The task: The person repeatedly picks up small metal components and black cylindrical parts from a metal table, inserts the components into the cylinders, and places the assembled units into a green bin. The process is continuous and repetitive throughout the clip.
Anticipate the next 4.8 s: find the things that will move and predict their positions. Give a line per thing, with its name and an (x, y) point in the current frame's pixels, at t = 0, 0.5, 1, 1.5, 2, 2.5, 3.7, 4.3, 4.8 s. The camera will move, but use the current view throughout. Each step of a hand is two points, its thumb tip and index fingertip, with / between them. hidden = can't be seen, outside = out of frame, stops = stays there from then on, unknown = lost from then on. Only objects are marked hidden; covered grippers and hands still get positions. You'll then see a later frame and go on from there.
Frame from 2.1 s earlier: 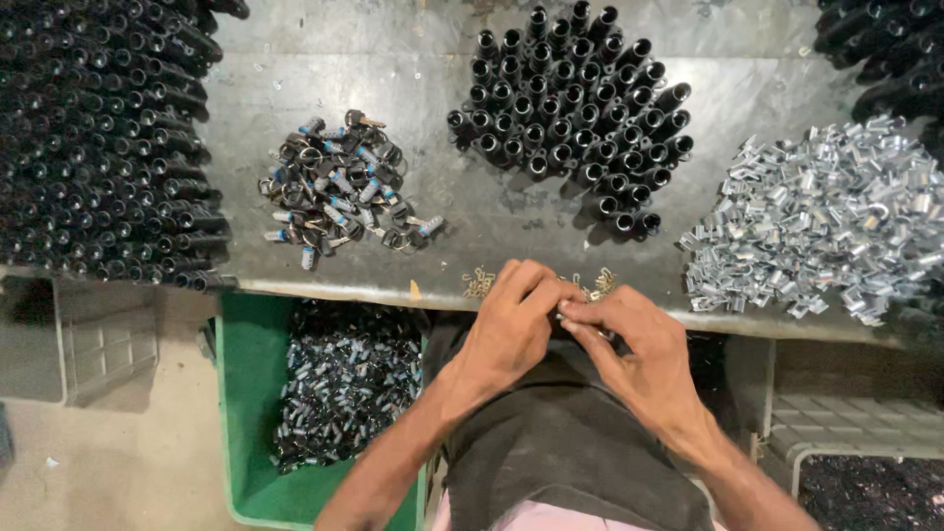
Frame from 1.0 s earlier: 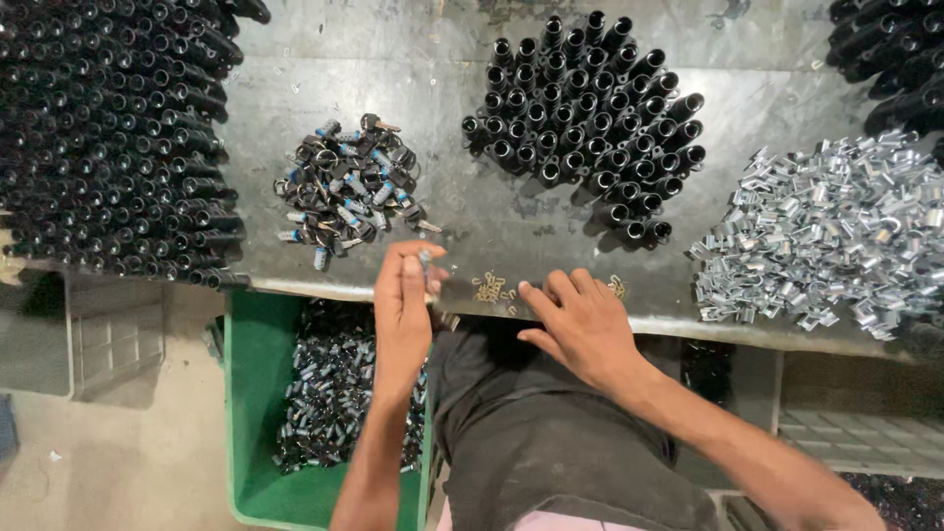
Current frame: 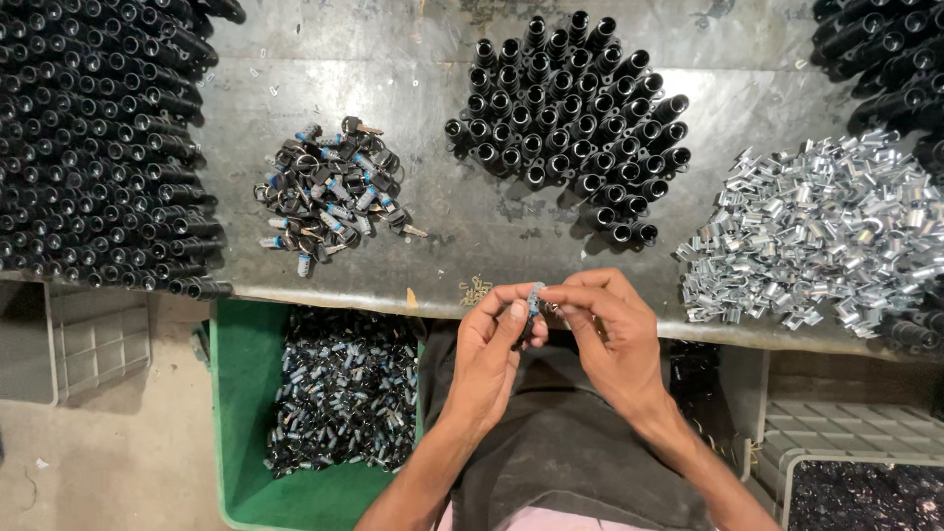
black cylindrical lock housing: (535, 176) (535, 176) (535, 267) (533, 309) (542, 321) hidden hidden hidden hidden
black cylindrical lock housing: (510, 159) (510, 159) (510, 159) (510, 159) (510, 159) (510, 159) (510, 159) (515, 161) (552, 327)
grey-blue lock core with keys: (534, 301) (573, 309) (609, 292) (564, 309) hidden hidden hidden hidden hidden
grey-blue lock core with keys: hidden hidden hidden hidden hidden hidden (536, 302) (598, 292) (587, 329)
left hand: (519, 303)/(536, 294) (558, 317)/(563, 314) (556, 255)/(549, 253) (547, 315)/(554, 283) (533, 329)/(558, 301) (400, 210)/(374, 200) (532, 310)/(527, 294) (538, 196)/(520, 188) (548, 320)/(565, 300)
right hand: (564, 304)/(550, 291) (577, 313)/(568, 298) (612, 289)/(597, 272) (581, 321)/(574, 305) (548, 328)/(569, 325) (600, 391)/(590, 357) (558, 314)/(564, 302) (597, 296)/(586, 278) (567, 333)/(582, 324)

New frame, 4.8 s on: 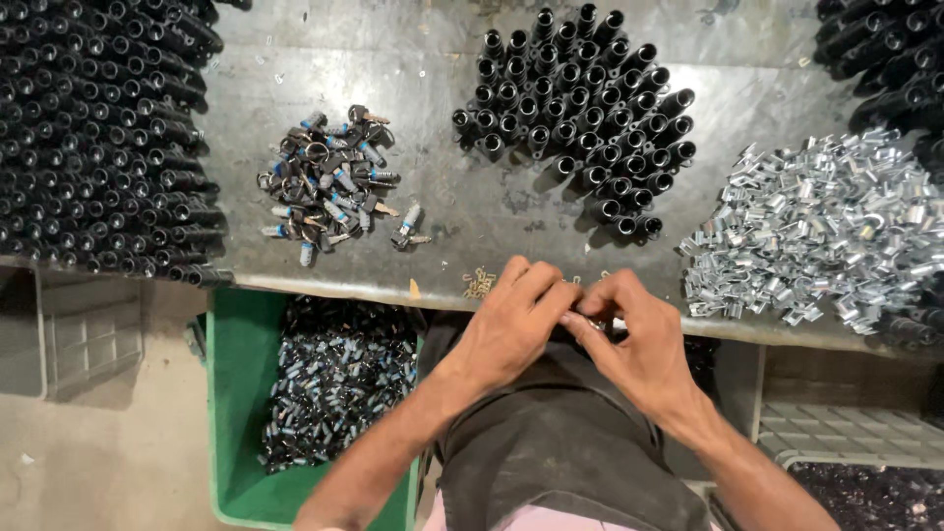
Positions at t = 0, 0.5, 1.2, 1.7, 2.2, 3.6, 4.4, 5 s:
black cylindrical lock housing: (562, 317) (705, 417) hidden hidden hidden hidden hidden hidden
black cylindrical lock housing: (493, 146) (493, 146) (493, 146) (493, 146) (493, 146) (684, 411) hidden hidden
grey-blue lock core with keys: (594, 323) (731, 392) hidden hidden hidden hidden hidden hidden
grey-blue lock core with keys: (409, 224) (409, 224) (478, 327) (525, 295) (574, 297) hidden hidden hidden
grey-blue lock core with keys: hidden hidden hidden hidden hidden hidden (355, 145) (528, 302)
left hand: (556, 313)/(575, 293) (570, 361)/(567, 352) (471, 288)/(481, 320) (517, 303)/(528, 284) (560, 307)/(552, 297) (597, 407)/(634, 373) (351, 134)/(355, 134) (514, 299)/(536, 293)
right hand: (575, 327)/(591, 318) (718, 421)/(716, 362) (540, 321)/(549, 309) (559, 303)/(556, 286) (581, 297)/(567, 276) (714, 413)/(719, 356) (558, 334)/(548, 307) (570, 309)/(565, 294)

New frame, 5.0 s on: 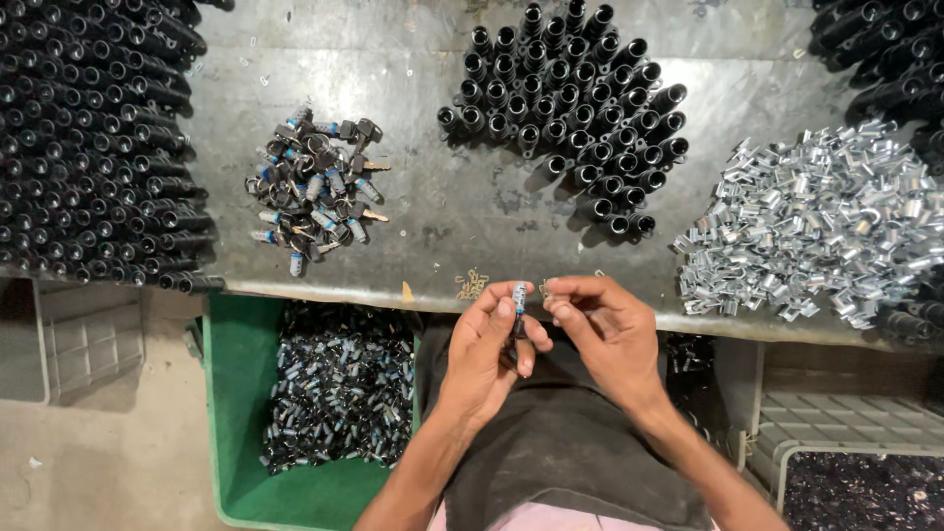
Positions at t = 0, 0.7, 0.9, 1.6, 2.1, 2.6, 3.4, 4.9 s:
black cylindrical lock housing: (555, 167) (555, 167) (557, 166) (530, 300) (524, 299) (530, 297) (630, 346) hidden
grey-blue lock core with keys: (518, 304) (604, 288) (627, 276) (552, 299) (548, 291) (563, 293) hidden hidden
left hand: (503, 302)/(526, 294) (550, 251)/(544, 250) (565, 182)/(554, 170) (532, 307)/(563, 280) (522, 281)/(547, 270) (532, 295)/(543, 271) (437, 241)/(465, 204) (456, 273)/(464, 251)
right hand: (561, 309)/(555, 294) (612, 294)/(596, 279) (629, 280)/(613, 270) (565, 312)/(561, 293) (556, 300)/(571, 288) (544, 298)/(562, 281) (646, 328)/(629, 326) (548, 305)/(561, 271)

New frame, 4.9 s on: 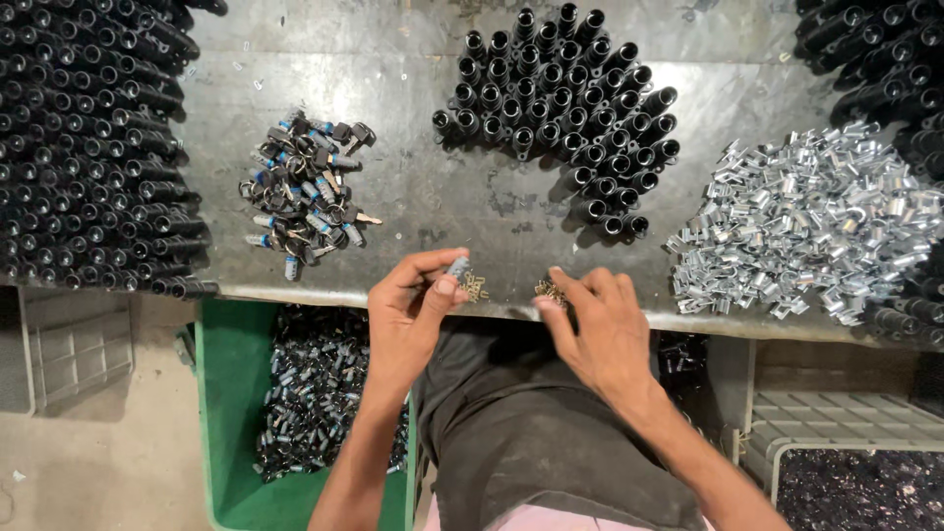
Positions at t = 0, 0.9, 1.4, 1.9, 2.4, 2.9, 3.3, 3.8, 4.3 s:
black cylindrical lock housing: (594, 211) (594, 211) (594, 211) (594, 211) (593, 213) (554, 285) (558, 314) (679, 391) (583, 327)
grey-blue lock core with keys: (456, 271) (533, 297) (542, 303) (550, 301) (667, 288) (591, 289) (588, 314) (748, 377) (619, 335)
left hand: (450, 277)/(458, 255) (517, 305)/(534, 292) (528, 313)/(541, 294) (538, 314)/(547, 293) (594, 236)/(589, 218) (557, 298)/(577, 275) (549, 310)/(565, 292) (617, 431)/(621, 348) (597, 342)/(578, 324)
right hand: (542, 308)/(555, 274) (564, 306)/(549, 292) (572, 299)/(564, 285) (572, 306)/(582, 297) (681, 298)/(655, 282) (603, 301)/(597, 271) (570, 317)/(581, 309) (715, 377)/(704, 360) (600, 343)/(605, 326)

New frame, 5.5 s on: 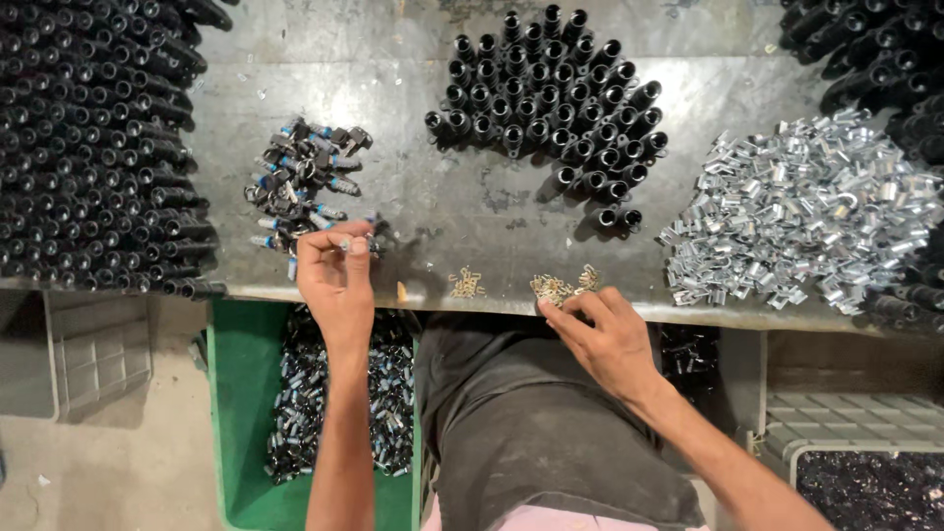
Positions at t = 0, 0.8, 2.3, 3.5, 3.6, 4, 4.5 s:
black cylindrical lock housing: (565, 178) (565, 178) (565, 178) (544, 297) (539, 300) (679, 401) hidden
grey-blue lock core with keys: (351, 243) (424, 252) (579, 290) (571, 304) hidden hidden hidden
left hand: (362, 239)/(350, 236) (424, 258)/(429, 244) (566, 294)/(564, 289) (536, 295)/(551, 279) (529, 298)/(546, 281) (598, 401)/(600, 361) (398, 230)/(388, 226)
right hand: (557, 325)/(543, 304) (544, 321)/(535, 299) (586, 293)/(576, 278) (550, 304)/(571, 297) (546, 303)/(562, 301) (709, 388)/(715, 340) (513, 326)/(515, 281)

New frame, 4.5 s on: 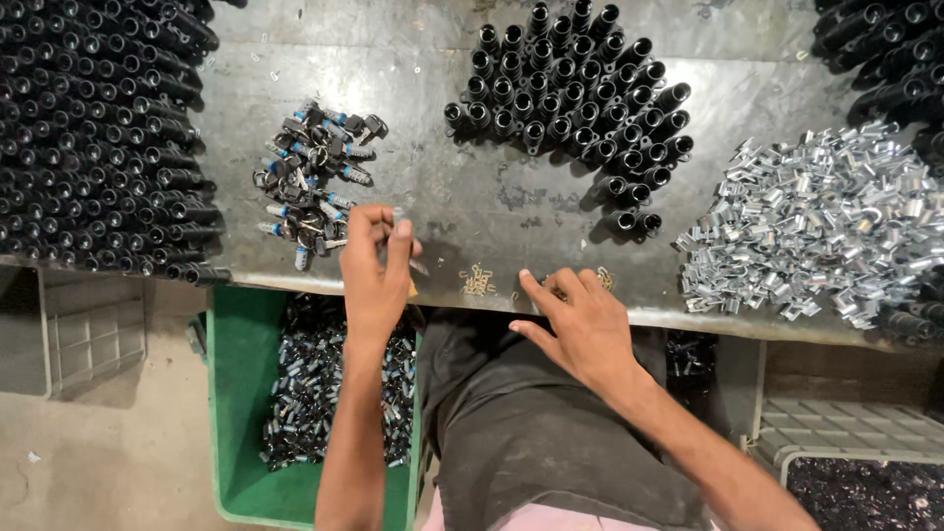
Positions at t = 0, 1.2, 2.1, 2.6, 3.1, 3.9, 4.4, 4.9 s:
black cylindrical lock housing: (625, 223) (625, 223) (625, 223) (586, 252) (558, 304) (622, 325) hidden hidden
grey-blue lock core with keys: (400, 229) (610, 306) (632, 309) (656, 279) (585, 308) (644, 330) hidden hidden
left hand: (407, 225)/(397, 221) (590, 314)/(594, 314) (609, 323)/(609, 316) (607, 263)/(593, 240) (558, 299)/(580, 280) (614, 316)/(624, 279) (350, 204)/(312, 202) (429, 250)/(455, 241)
right hand: (521, 327)/(524, 281) (614, 313)/(626, 301) (629, 314)/(620, 296) (657, 295)/(637, 263) (588, 321)/(592, 304) (625, 331)/(636, 304) (581, 373)/(571, 332) (550, 302)/(543, 291)

